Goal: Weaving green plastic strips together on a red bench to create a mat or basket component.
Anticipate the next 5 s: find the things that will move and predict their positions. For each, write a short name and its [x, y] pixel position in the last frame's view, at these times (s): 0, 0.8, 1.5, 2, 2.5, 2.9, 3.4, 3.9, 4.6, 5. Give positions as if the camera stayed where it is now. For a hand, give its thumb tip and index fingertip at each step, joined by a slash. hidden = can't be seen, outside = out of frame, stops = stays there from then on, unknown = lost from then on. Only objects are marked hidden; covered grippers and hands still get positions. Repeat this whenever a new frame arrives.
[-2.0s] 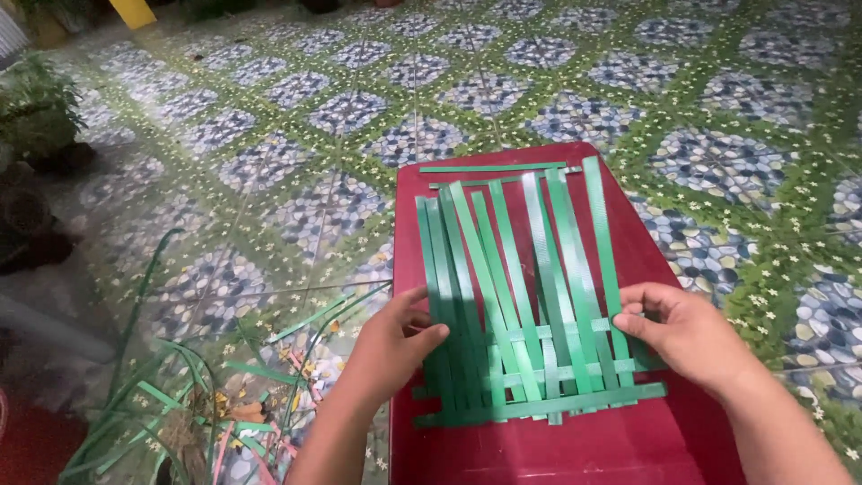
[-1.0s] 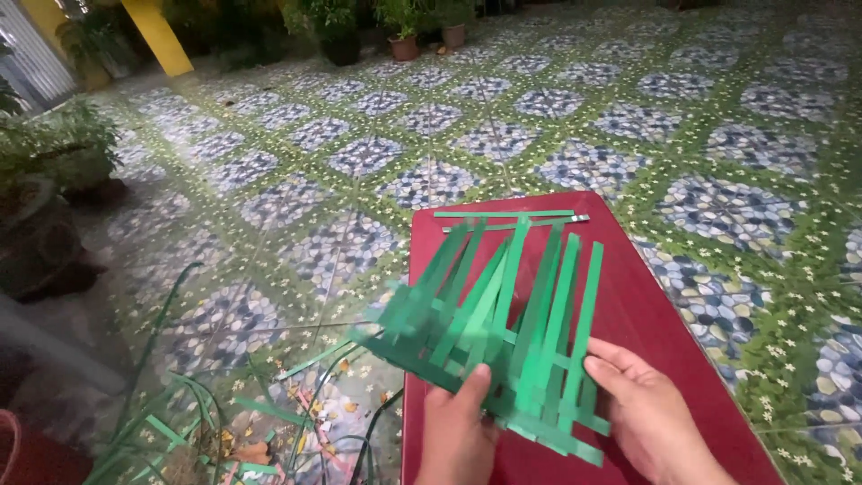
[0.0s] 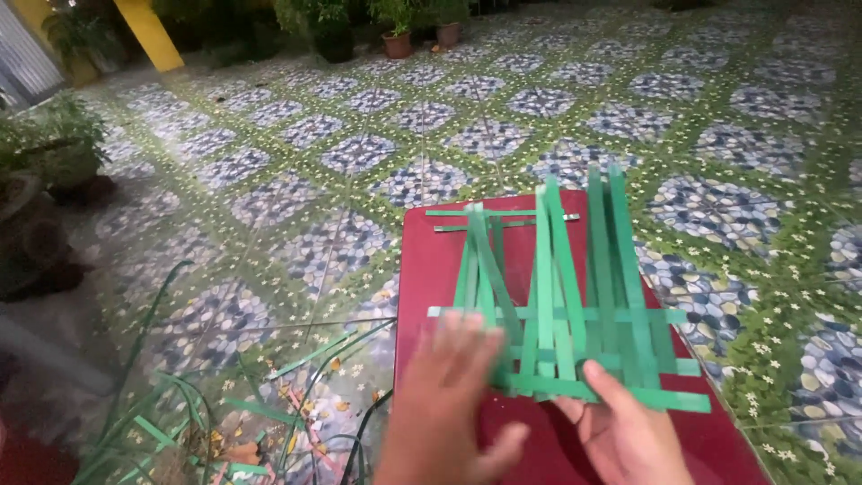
woven green plastic strip mat: [555, 310] [539, 313] [508, 370] [509, 369] [517, 357] [514, 360] stops
left hand: [519, 425]/[504, 332] [421, 358]/[435, 358] [417, 343]/[422, 351] [407, 337]/[423, 336] [430, 351]/[440, 352] stops
right hand: [589, 365]/[587, 332] [604, 363]/[602, 372] [592, 388]/[581, 389] [600, 378]/[595, 396] [605, 343]/[578, 344] [599, 348]/[575, 355] stops

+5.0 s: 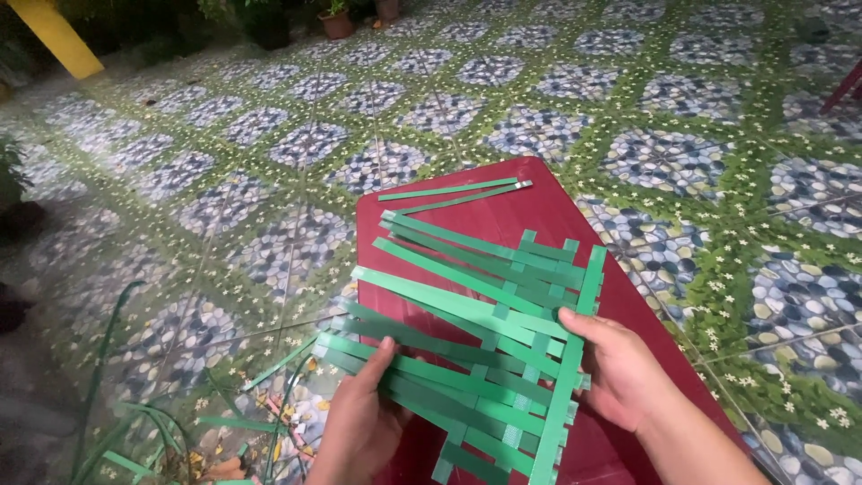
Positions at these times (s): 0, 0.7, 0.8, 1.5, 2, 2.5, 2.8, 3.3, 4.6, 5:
left hand: [391, 340]/[404, 347] [391, 339]/[404, 348] [392, 340]/[407, 348] [391, 339]/[406, 348] [392, 339]/[404, 347] [392, 339]/[406, 348] [391, 339]/[405, 347] [396, 341]/[422, 340] [406, 449]/[392, 377] [394, 441]/[391, 369]
right hand: [558, 314]/[539, 321] [558, 313]/[537, 322] [559, 314]/[536, 319] [559, 314]/[536, 318] [558, 312]/[539, 319] [559, 313]/[538, 318] [559, 313]/[536, 318] [563, 310]/[544, 310] [591, 361]/[572, 318] [597, 374]/[545, 297]

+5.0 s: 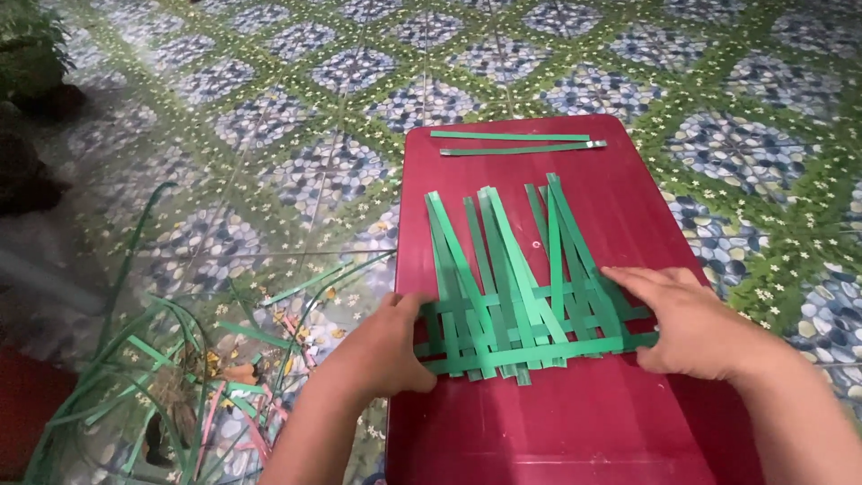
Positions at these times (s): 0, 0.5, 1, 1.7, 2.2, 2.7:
left hand: [426, 381]/[429, 310] [415, 372]/[425, 305] [420, 370]/[424, 305] [427, 369]/[432, 298] [425, 370]/[432, 307] [419, 365]/[426, 308]
right hand: [649, 357]/[605, 267] [650, 350]/[608, 272] [644, 339]/[612, 272] [628, 314]/[620, 267] [632, 311]/[624, 268] [634, 308]/[626, 268]

